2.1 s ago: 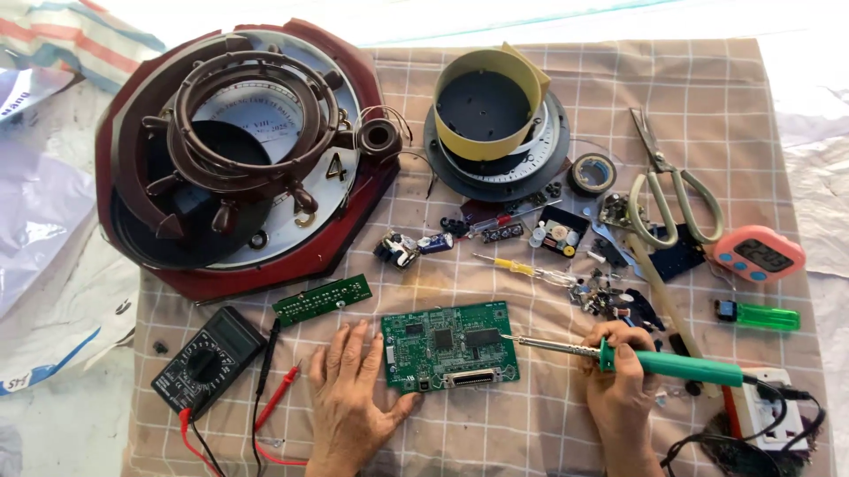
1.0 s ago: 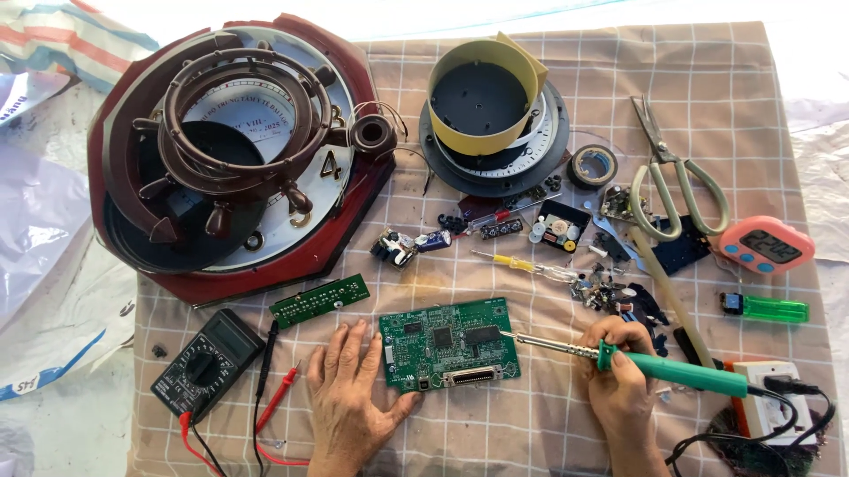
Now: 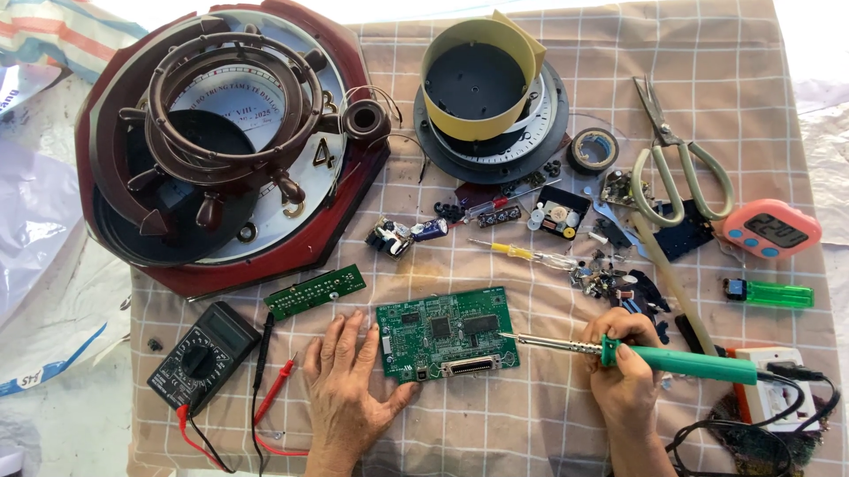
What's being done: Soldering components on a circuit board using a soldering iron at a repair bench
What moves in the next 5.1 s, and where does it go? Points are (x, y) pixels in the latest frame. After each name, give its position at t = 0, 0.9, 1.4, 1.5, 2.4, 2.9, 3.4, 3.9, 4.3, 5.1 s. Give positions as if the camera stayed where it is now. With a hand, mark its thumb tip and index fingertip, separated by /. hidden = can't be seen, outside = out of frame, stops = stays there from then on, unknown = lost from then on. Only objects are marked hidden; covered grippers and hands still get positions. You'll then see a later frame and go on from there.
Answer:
right hand: (617, 351)/(613, 342) (621, 349)/(613, 344) (621, 353)/(613, 345) (620, 353)/(615, 345) (619, 353)/(613, 348) (626, 349)/(619, 344) (621, 356)/(614, 352) (618, 365)/(613, 361) (617, 361)/(609, 354) (616, 357)/(608, 351)

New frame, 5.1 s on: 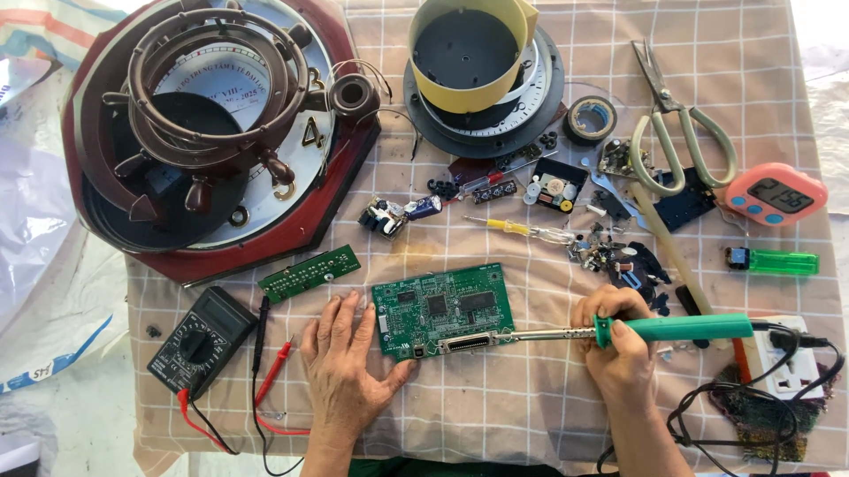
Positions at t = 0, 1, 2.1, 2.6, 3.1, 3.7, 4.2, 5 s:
green-handled soldering iron: (639, 330) (638, 331) (613, 330) (616, 327) (614, 326) (614, 330) (618, 317) (613, 321)
right hand: (612, 325)/(603, 320) (612, 326)/(603, 320) (588, 323)/(581, 318) (591, 321)/(588, 315) (590, 322)/(581, 308) (593, 326)/(581, 311) (633, 312)/(631, 299) (625, 315)/(630, 310)

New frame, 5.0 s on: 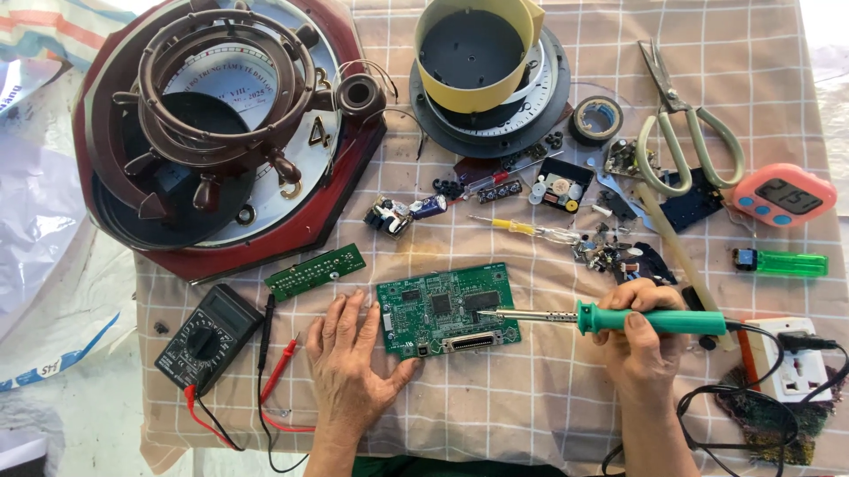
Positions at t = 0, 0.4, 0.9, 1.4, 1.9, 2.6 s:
green-handled soldering iron: (620, 319) (607, 316) (606, 319) (604, 317) (604, 319) (596, 314)
right hand: (632, 314)/(637, 309) (618, 310)/(621, 304) (614, 315)/(616, 309) (613, 312)/(616, 308) (608, 318)/(613, 313) (602, 315)/(606, 308)

